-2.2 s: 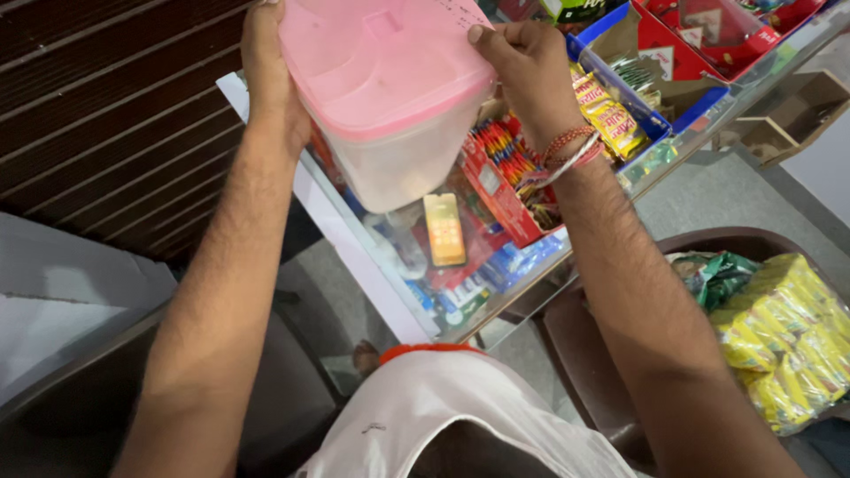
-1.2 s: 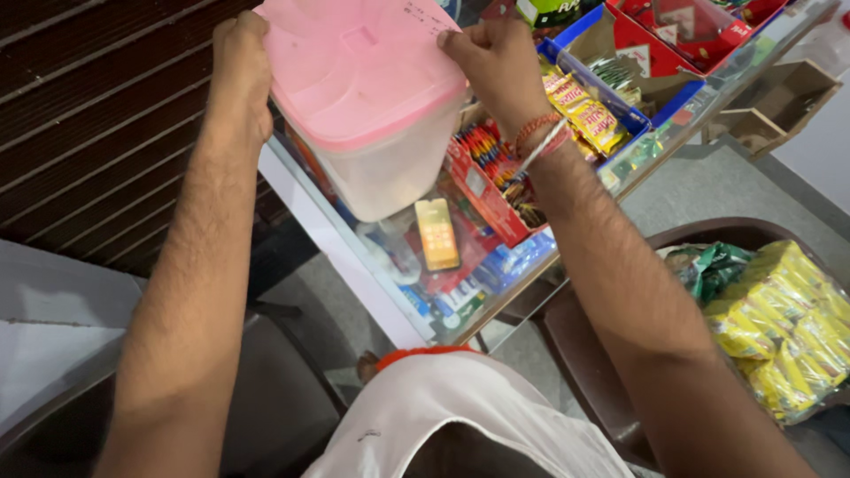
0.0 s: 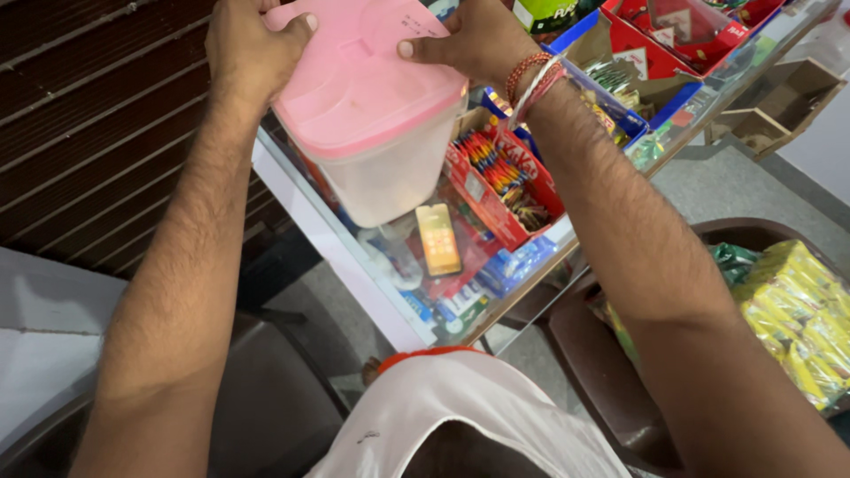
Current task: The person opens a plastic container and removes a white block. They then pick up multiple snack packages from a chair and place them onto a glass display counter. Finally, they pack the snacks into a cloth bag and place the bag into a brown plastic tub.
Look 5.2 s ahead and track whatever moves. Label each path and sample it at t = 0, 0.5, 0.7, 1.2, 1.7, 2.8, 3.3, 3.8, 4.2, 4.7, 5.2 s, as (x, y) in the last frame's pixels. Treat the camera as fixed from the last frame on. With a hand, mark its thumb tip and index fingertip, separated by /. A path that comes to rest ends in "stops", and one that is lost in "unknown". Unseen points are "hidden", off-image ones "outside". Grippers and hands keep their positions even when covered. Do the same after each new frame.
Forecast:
translucent plastic container: (376, 159) (377, 158) (378, 158) (394, 163) (388, 165) (387, 169) (379, 167) (375, 170) (371, 172) (383, 165) (383, 166)
pink plastic lid: (364, 64) (364, 60) (366, 61) (363, 65) (361, 64) (359, 68) (359, 70) (351, 72) (341, 74) (349, 65) (349, 68)
left hand: (311, 22)/(283, 34) (305, 24)/(290, 11) (303, 17)/(286, 9) (385, 164)/(345, 84) (385, 155)/(362, 82) (381, 156)/(352, 91) (364, 160)/(263, 102) (358, 162)/(262, 115) (357, 160)/(257, 126) (365, 157)/(263, 129) (365, 160)/(261, 121)
right hand: (408, 56)/(437, 54) (417, 49)/(440, 66) (421, 56)/(439, 65) (447, 82)/(438, 39) (423, 137)/(413, 73) (417, 146)/(410, 73) (398, 151)/(408, 86) (389, 151)/(397, 81) (389, 146)/(393, 78) (397, 145)/(392, 71) (397, 146)/(392, 72)

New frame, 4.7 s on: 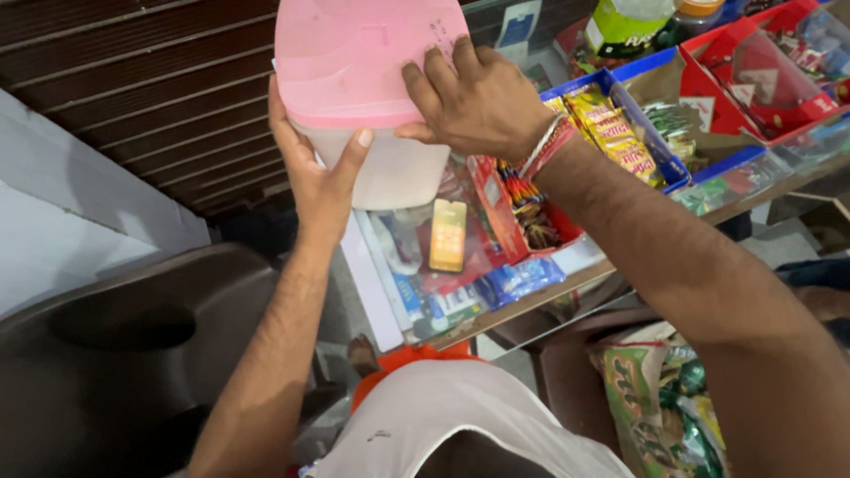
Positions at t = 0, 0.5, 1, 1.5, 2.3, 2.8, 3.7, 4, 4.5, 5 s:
translucent plastic container: (385, 149) (384, 150) (381, 151) (382, 145) (387, 134) (390, 129) (396, 119) (403, 110) (397, 100) (392, 98)
pink plastic lid: (373, 42) (372, 46) (367, 45) (367, 39) (378, 29) (383, 21) (385, 13) (405, 4) outside (522, 62)
left hand: (369, 136)/(279, 85) (364, 139)/(278, 77) (354, 144)/(278, 74) (369, 138)/(283, 80) (368, 127)/(275, 66) (375, 126)/(325, 25) (388, 85)/(324, 12) (398, 86)/(293, 11) (379, 76)/(313, 16) (364, 76)/(322, 23)
right hand: (405, 133)/(415, 59) (404, 134)/(414, 60) (407, 136)/(415, 63) (419, 127)/(435, 41) (419, 120)/(439, 41) (403, 123)/(425, 33) (433, 79)/(449, 7) (471, 46)/outside (546, 7)/outside (546, 51)/(570, 27)

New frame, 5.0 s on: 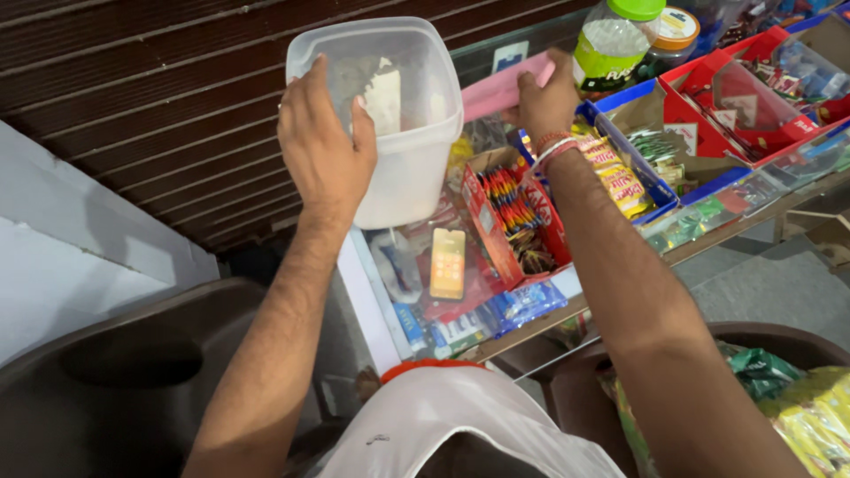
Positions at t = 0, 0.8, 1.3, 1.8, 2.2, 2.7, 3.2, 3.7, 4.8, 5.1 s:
pink plastic lid: (505, 88) (457, 115) (499, 115) stops
small steel cup: hidden hidden hidden hidden hidden hidden hidden hidden (390, 128) (387, 105)
left hand: (357, 104)/(317, 58) (364, 95)/(323, 58) (375, 99)/(335, 61) (384, 110)/(354, 81) (384, 111)/(358, 73) (368, 72)/(354, 40) (354, 72)/(353, 46) (344, 70)/(351, 46) (349, 72)/(356, 46) (357, 85)/(361, 52)
right hand: (526, 76)/(547, 55) (469, 94)/(465, 104) (418, 83)/(424, 60) (415, 93)/(421, 57) (403, 99)/(407, 59) (408, 105)/(403, 72) (375, 117)/(374, 91) (399, 138)/(405, 125) (399, 101)/(399, 97) (402, 86)/(410, 79)

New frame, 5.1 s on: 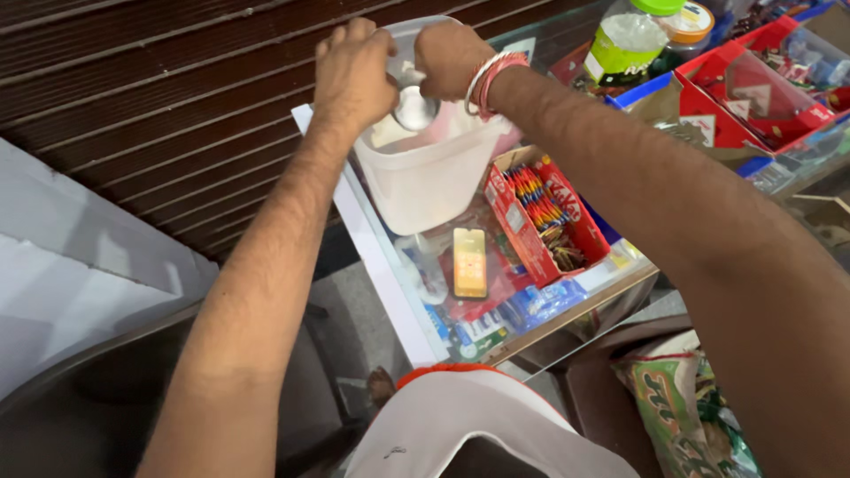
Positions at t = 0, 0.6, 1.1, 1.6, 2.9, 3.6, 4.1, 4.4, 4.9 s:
small steel cup: (414, 108) hidden hidden hidden (468, 69) (527, 88) hidden hidden hidden
left hand: (385, 88)/(389, 53) (383, 84)/(393, 67) (387, 82)/(395, 62) (382, 74)/(392, 46) (395, 62)/(384, 49) (356, 90)/(354, 64) (339, 84)/(343, 66) stops
right hand: (430, 87)/(438, 80) (426, 105)/(419, 90) (405, 158)/(408, 147) (403, 151)/(400, 152) (484, 71)/(498, 78) (528, 106)/(528, 112) (480, 141)/(486, 137) (469, 160)/(473, 147) (471, 124)/(475, 119)

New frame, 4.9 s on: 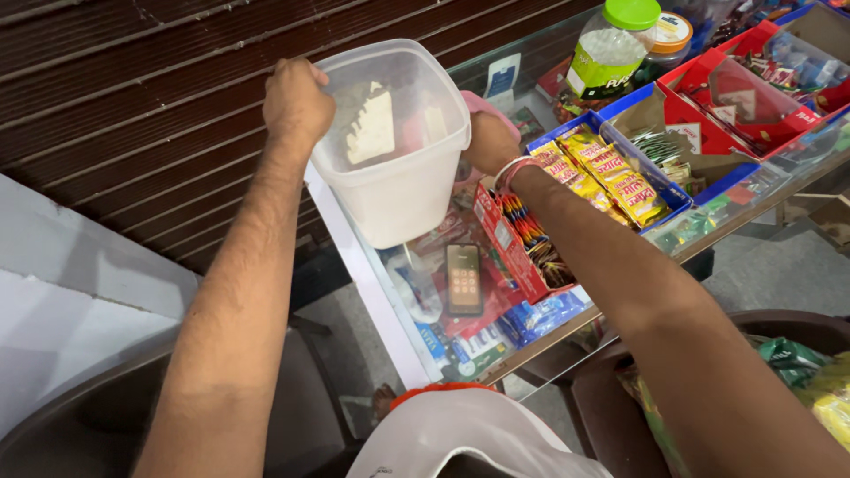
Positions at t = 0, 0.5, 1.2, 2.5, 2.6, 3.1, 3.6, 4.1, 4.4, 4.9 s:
translucent plastic container: (390, 143) (389, 141) (386, 132) (385, 126) (386, 128) (379, 122) (387, 123) (405, 145) stops
left hand: (316, 102)/(323, 84) (320, 96)/(324, 81) (319, 80)/(320, 72) (368, 92)/(345, 80) (367, 95)/(346, 83) (357, 85)/(337, 70) (410, 130)/(395, 117) (454, 214)/(459, 190) (459, 265)/(455, 229) (472, 273)/(456, 244)
right hand: (453, 138)/(457, 133) (443, 81)/(444, 86) (446, 95)/(440, 67) (441, 77)/(432, 63) (440, 76)/(433, 64) (439, 72)/(433, 60) (468, 119)/(482, 87) (468, 204)/(470, 168) (467, 254)/(461, 220) (477, 272)/(467, 244)

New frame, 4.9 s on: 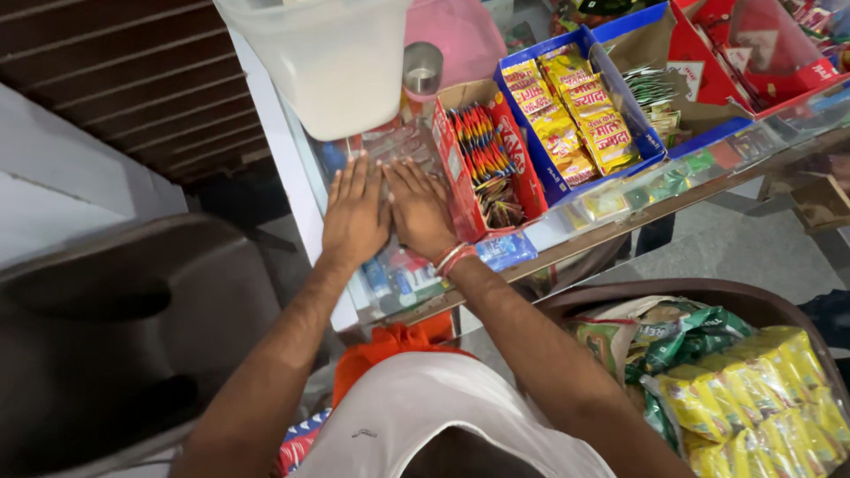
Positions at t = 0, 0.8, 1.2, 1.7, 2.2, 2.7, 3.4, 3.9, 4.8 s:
wrapped pack of yellow snack packets: (754, 409) (754, 409) (754, 409) (754, 409) (754, 409) (754, 409) (754, 409) (754, 409) outside
left hand: (387, 199)/(375, 164) (386, 199)/(376, 166) (382, 203)/(376, 171) (395, 231)/(377, 200) (402, 237)/(380, 203) (407, 241)/(380, 207) (409, 234)/(374, 204) (448, 251)/(408, 221) (743, 407)/(715, 376)
right hand: (393, 199)/(387, 167) (393, 202)/(386, 172) (389, 200)/(388, 172) (402, 225)/(392, 194) (408, 233)/(401, 204) (414, 237)/(401, 209) (437, 265)/(418, 229) (495, 292)/(488, 250) (795, 382)/(835, 358)

